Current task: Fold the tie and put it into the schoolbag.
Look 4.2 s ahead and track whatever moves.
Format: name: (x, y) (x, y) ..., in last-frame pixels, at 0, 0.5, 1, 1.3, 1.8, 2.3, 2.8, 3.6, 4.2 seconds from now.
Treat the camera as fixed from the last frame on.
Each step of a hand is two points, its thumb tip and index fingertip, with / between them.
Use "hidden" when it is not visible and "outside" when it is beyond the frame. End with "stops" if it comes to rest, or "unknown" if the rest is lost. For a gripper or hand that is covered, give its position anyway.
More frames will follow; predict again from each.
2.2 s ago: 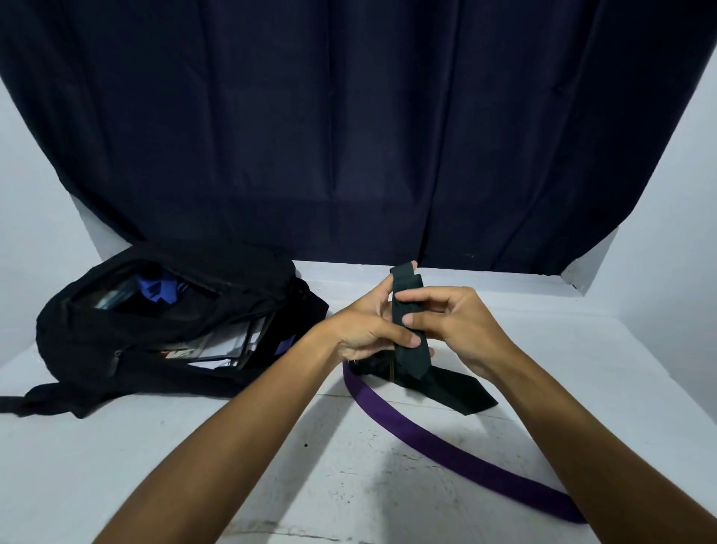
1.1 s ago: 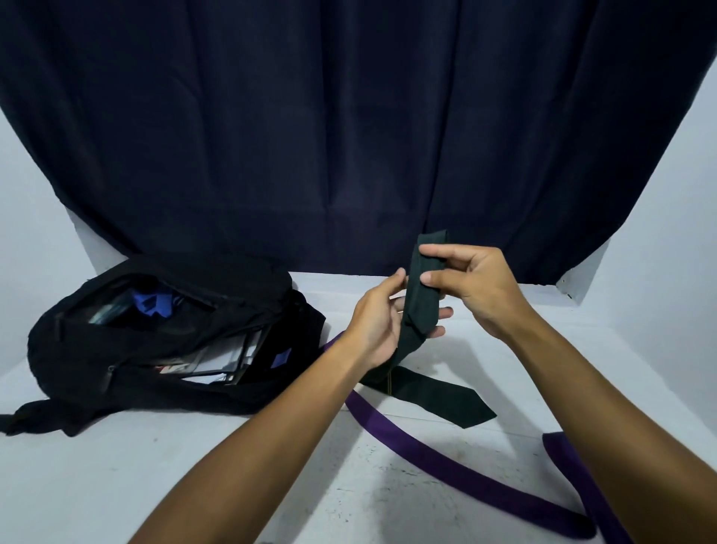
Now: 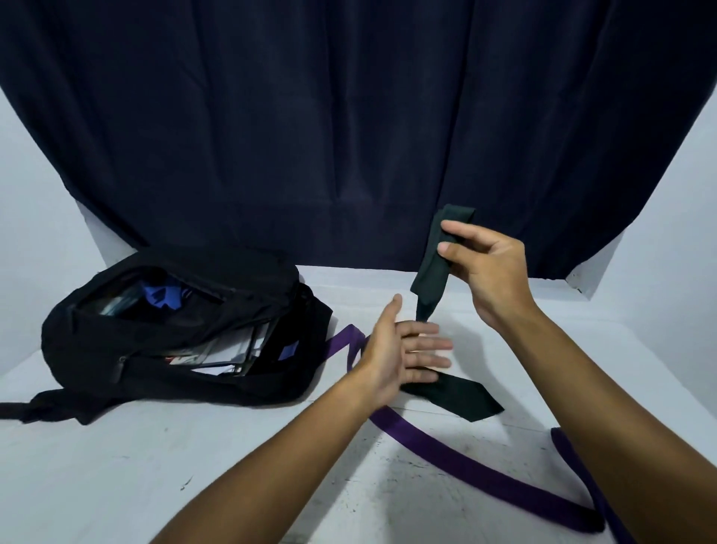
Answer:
dark green tie: (432, 280) (404, 347) (410, 342) (416, 340) (436, 291) (455, 237) (461, 274) (451, 270) (435, 304)
left hand: (403, 299)/(439, 332) (386, 257)/(407, 269) (416, 347)/(429, 277) (419, 300)/(421, 285) (409, 270)/(445, 301) (383, 289)/(412, 315) (455, 284)/(455, 267) (435, 316)/(428, 290) (421, 269)/(442, 271)
right hand: (438, 249)/(441, 224) (405, 350)/(400, 322) (403, 318)/(398, 293) (412, 310)/(403, 286) (442, 235)/(438, 210) (502, 201)/(500, 175) (491, 242)/(463, 217) (478, 229)/(467, 202) (443, 276)/(441, 253)

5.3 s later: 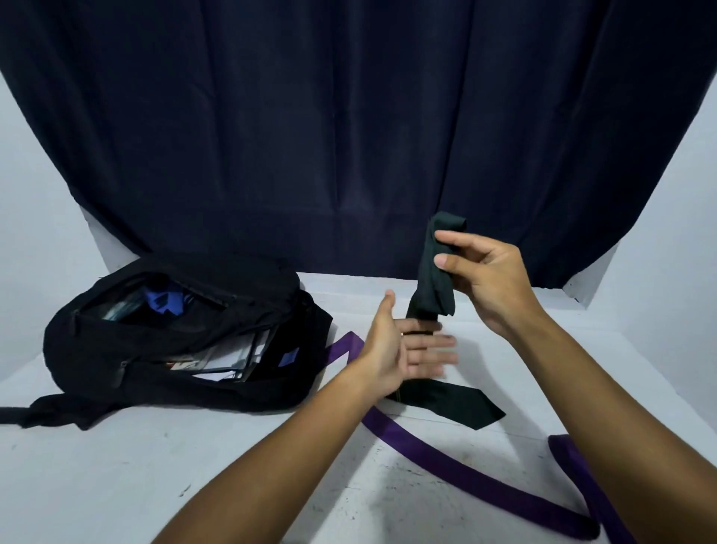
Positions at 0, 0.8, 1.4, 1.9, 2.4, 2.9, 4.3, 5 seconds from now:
dark green tie: (432, 286) (409, 329) (417, 302) (402, 354) (402, 347) (401, 349) (407, 338) (409, 322)
left hand: (395, 292)/(443, 332) (393, 240)/(427, 269) (390, 304)/(432, 378) (374, 273)/(403, 296) (387, 297)/(398, 281) (386, 328)/(385, 281) (388, 297)/(388, 275) (389, 293)/(404, 282)
right hand: (433, 261)/(434, 234) (430, 330)/(421, 303) (421, 282)/(420, 258) (408, 362)/(400, 337) (402, 355)/(392, 329) (407, 355)/(398, 331) (405, 317)/(399, 298) (421, 279)/(415, 259)

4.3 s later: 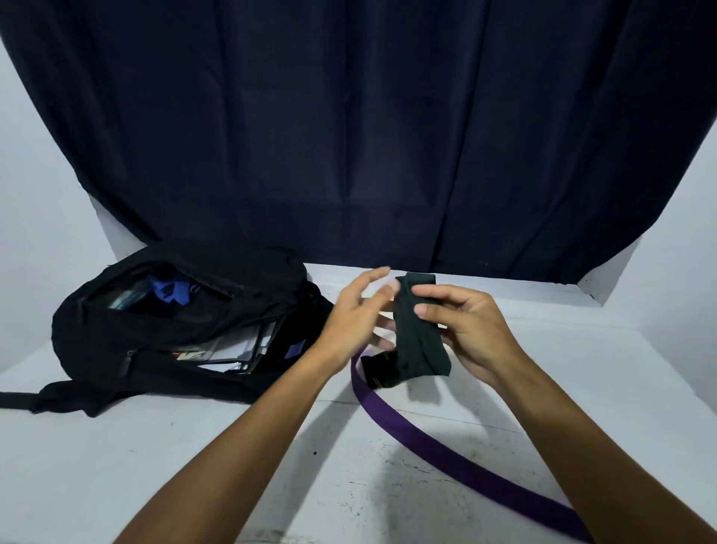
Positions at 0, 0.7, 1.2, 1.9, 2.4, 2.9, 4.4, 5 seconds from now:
dark green tie: (417, 334) (419, 317) (421, 335) (429, 321) (398, 336) (395, 344) (408, 320) (410, 326)
left hand: (398, 291)/(398, 268) (399, 287)/(415, 276) (427, 291)/(439, 277) (387, 308)/(403, 337) (361, 255)/(410, 286) (372, 264)/(408, 289) (389, 289)/(404, 293) (394, 298)/(414, 293)
right hand: (415, 312)/(410, 292) (433, 273)/(428, 252) (418, 284)/(417, 263) (439, 263)/(444, 233) (401, 333)/(398, 305) (397, 355)/(390, 327) (405, 303)/(404, 277) (423, 296)/(417, 272)

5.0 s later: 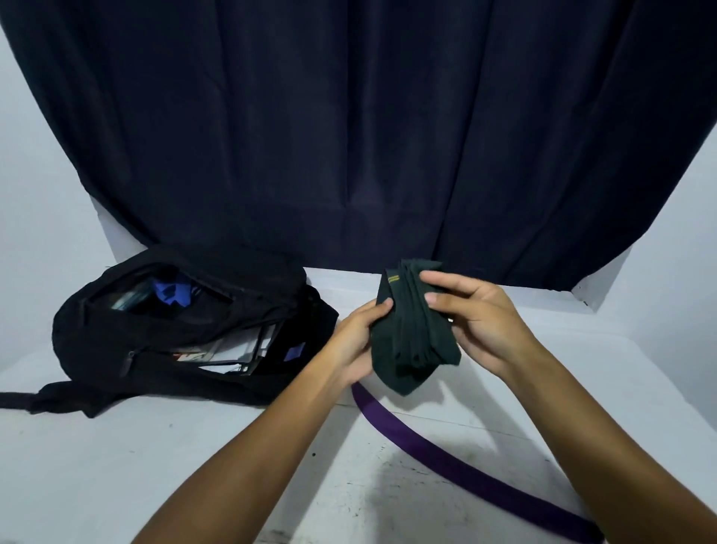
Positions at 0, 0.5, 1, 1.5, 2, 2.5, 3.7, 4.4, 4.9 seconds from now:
dark green tie: (410, 329) (412, 334) (354, 343) (178, 339) (166, 287) (182, 280) (190, 303) stops
purple tie: (482, 485) (482, 485) (482, 485) (482, 485) (482, 485) (482, 485) (482, 485) (586, 482) (577, 411)
black backpack: (190, 326) (190, 326) (190, 326) (176, 330) (183, 322) (191, 322) (203, 332) (234, 333) (234, 333)
left hand: (394, 302)/(413, 296) (422, 357)/(427, 305) (366, 364)/(368, 315) (162, 266)/(170, 251) (188, 236)/(193, 240) (178, 218)/(182, 222) (206, 260)/(220, 246) (449, 455)/(462, 424) (438, 400)/(441, 399)
right hand: (423, 299)/(417, 276) (412, 317)/(410, 293) (360, 340)/(351, 310) (178, 327)/(184, 298) (158, 269)/(199, 261) (173, 267)/(211, 257) (196, 309)/(210, 301) (475, 474)/(483, 434) (507, 420)/(491, 402)

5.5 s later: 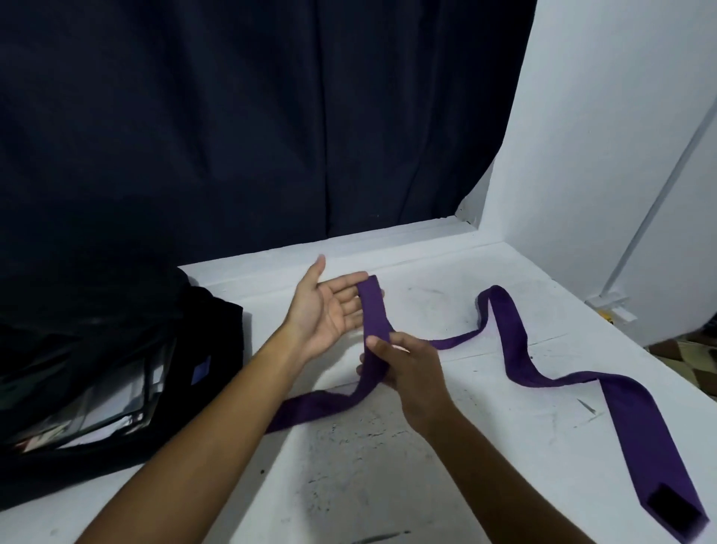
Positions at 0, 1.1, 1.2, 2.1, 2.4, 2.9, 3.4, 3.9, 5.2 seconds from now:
purple tie: (470, 334) (379, 318) (393, 298) (379, 290) (370, 297) (370, 280) (357, 328) (364, 318) (367, 320)
left hand: (325, 256)/(367, 281) (317, 265)/(332, 300) (331, 283)/(354, 308) (375, 288)/(390, 286) (362, 280)/(386, 284) (328, 294)/(368, 309) (315, 260)/(331, 265) (357, 318)/(364, 276) (343, 302)/(344, 288)
right hand: (367, 342)/(368, 340) (393, 342)/(375, 312) (393, 310)/(385, 268) (380, 222)/(410, 193) (366, 265)/(354, 252) (358, 254)/(351, 229) (348, 349)/(331, 325) (340, 304)/(333, 275) (347, 309)/(337, 288)

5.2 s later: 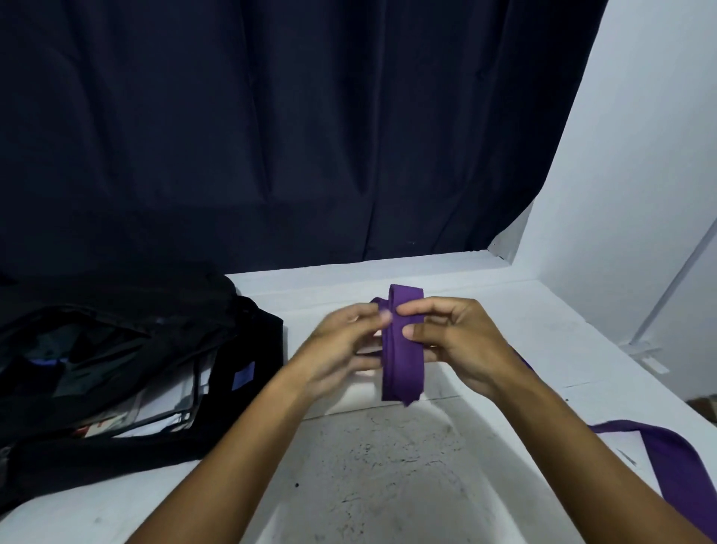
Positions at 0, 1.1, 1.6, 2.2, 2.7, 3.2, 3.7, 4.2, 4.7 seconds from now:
purple tie: (402, 345) (419, 326) (432, 325) (391, 339) (403, 325) (402, 330) (423, 305) (419, 312) (416, 321)
left hand: (397, 326)/(396, 312) (436, 328)/(431, 290) (392, 306)/(395, 316) (361, 244)/(396, 264) (405, 311)/(412, 271) (411, 350)/(410, 276) (381, 280)/(419, 307) (410, 334)/(419, 305) (421, 327)/(422, 306)
right hand: (402, 334)/(395, 312) (417, 298)/(413, 269) (434, 291)/(432, 261) (389, 357)/(381, 322) (400, 316)/(395, 284) (398, 321)/(388, 293) (426, 278)/(420, 249) (430, 283)/(424, 255) (419, 292)/(418, 264)

